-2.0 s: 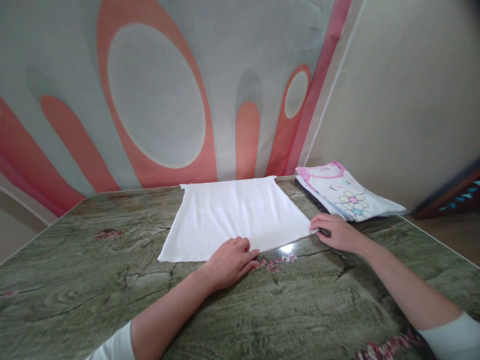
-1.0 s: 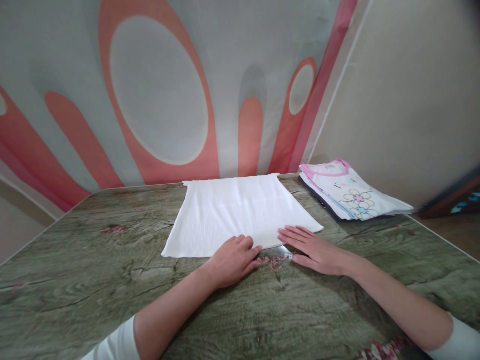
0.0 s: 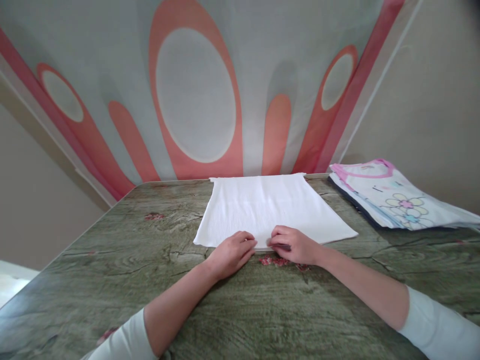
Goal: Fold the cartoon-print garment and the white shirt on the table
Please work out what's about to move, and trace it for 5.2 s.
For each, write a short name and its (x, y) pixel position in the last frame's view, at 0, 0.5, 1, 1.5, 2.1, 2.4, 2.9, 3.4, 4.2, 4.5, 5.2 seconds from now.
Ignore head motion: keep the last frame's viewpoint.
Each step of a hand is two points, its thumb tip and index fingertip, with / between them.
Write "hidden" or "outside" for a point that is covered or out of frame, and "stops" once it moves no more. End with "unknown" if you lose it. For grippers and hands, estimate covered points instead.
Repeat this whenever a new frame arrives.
left hand: (254, 252)/(259, 248) (228, 249)/(234, 247) (224, 250)/(230, 250) (222, 252)/(227, 252) (198, 240)/(196, 228) (200, 238)/(198, 229) (198, 239)/(197, 228) (199, 239)/(199, 228) (243, 246)/(246, 245) (257, 246)/(255, 249) (254, 251)/(255, 253)
right hand: (276, 248)/(267, 249) (276, 250)/(268, 252) (276, 251)/(268, 253) (277, 253)/(270, 257) (277, 255)/(269, 257) (277, 255)/(269, 257) (282, 256)/(268, 253) (296, 253)/(281, 249) (306, 247)/(302, 246) (305, 243)/(299, 245) (308, 249)/(304, 251)

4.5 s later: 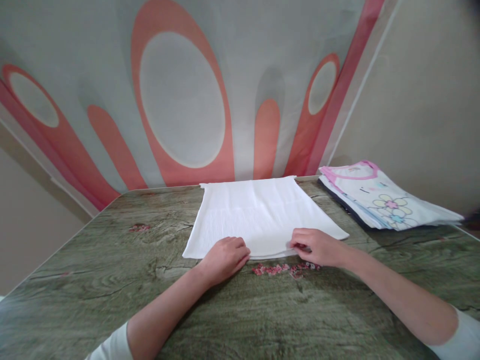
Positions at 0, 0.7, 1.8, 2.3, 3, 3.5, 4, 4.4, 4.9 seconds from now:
white T-shirt: (255, 212) (256, 212) (261, 234) (263, 239) (265, 246) (264, 244) stops
left hand: (250, 256)/(248, 259) (247, 262)/(248, 263) (250, 301)/(247, 300) unknown
right hand: (298, 250)/(292, 252) (301, 256)/(298, 259) (321, 284)/(317, 288) unknown

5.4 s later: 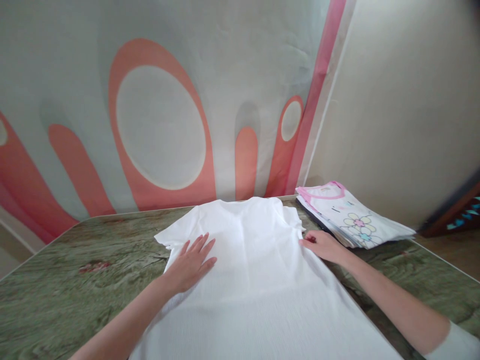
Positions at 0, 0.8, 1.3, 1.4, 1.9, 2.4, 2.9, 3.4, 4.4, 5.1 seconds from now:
white T-shirt: (249, 272) (247, 274) (239, 274) stops
right hand: (303, 240)/(310, 247) (309, 241)/(300, 238) (304, 245)/(296, 237) (303, 245)/(294, 236) (294, 261)/(289, 241) (295, 262)/(289, 243) (293, 259)/(289, 240) (256, 253)/(250, 239) (253, 217)/(253, 209) (242, 220)/(245, 211)

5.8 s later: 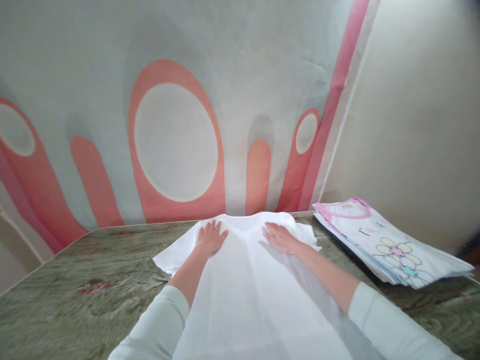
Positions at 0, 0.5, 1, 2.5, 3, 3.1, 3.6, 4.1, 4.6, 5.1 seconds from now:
left hand: (227, 231)/(221, 222) (228, 230)/(223, 221) (227, 230)/(223, 219) (317, 266)/(306, 248) (319, 270)/(309, 252) (319, 270)/(309, 251) unknown
right hand: (266, 233)/(265, 224) (300, 225)/(302, 226) (309, 225)/(307, 219) (317, 245)/(307, 241) (319, 241)/(313, 238) (320, 242)/(313, 239) (324, 247)/(317, 246) (313, 244)/(316, 250) (314, 252)/(324, 261) (311, 230)/(312, 225)

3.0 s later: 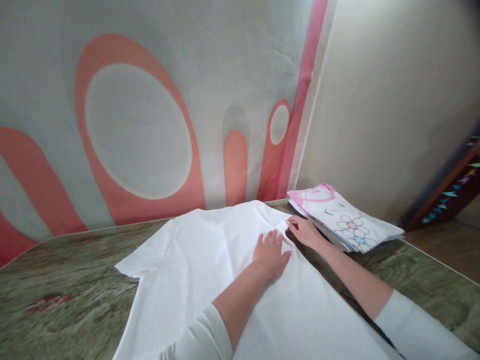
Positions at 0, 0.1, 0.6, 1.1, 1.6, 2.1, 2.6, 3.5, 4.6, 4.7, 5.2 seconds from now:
white T-shirt: (227, 277) (227, 277) (227, 278) (227, 277) (228, 277) (230, 276) (232, 277) (231, 286) stops
right hand: (291, 226)/(287, 223) (292, 226)/(286, 225) (295, 230)/(290, 230) (286, 228)/(289, 233) (287, 235)/(295, 243) (285, 217)/(286, 212) (279, 212)/(276, 208) (250, 227)/(248, 218) (260, 255)/(260, 237) (249, 252)/(248, 234) (262, 223)/(270, 214)

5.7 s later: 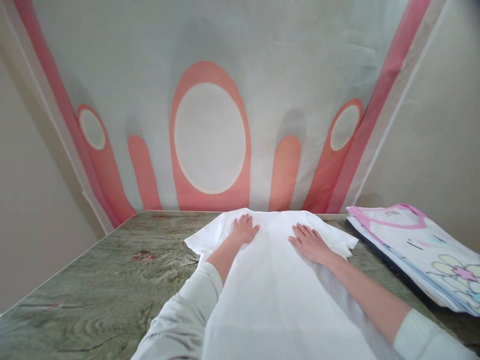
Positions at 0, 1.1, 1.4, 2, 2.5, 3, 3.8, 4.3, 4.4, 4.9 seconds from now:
white T-shirt: (274, 280) (274, 280) (274, 280) (274, 280) (274, 280) (274, 280) (270, 293) (270, 289) stops
left hand: (258, 225)/(252, 217) (260, 265)/(259, 247) (243, 257)/(242, 241) (189, 267)/(186, 249) (220, 299)/(222, 270) (220, 297)/(223, 267) (335, 285)/(334, 266) (347, 271)/(341, 254) (348, 270)/(341, 255) (368, 291)/(348, 263)
right hand: (291, 238)/(294, 228) (272, 265)/(271, 244) (273, 266)/(272, 246) (275, 278)/(272, 252) (314, 289)/(307, 264) (339, 315)/(328, 281) (350, 263)/(356, 273) (360, 273)/(373, 283) (360, 259)/(370, 271) (344, 249)/(351, 254)

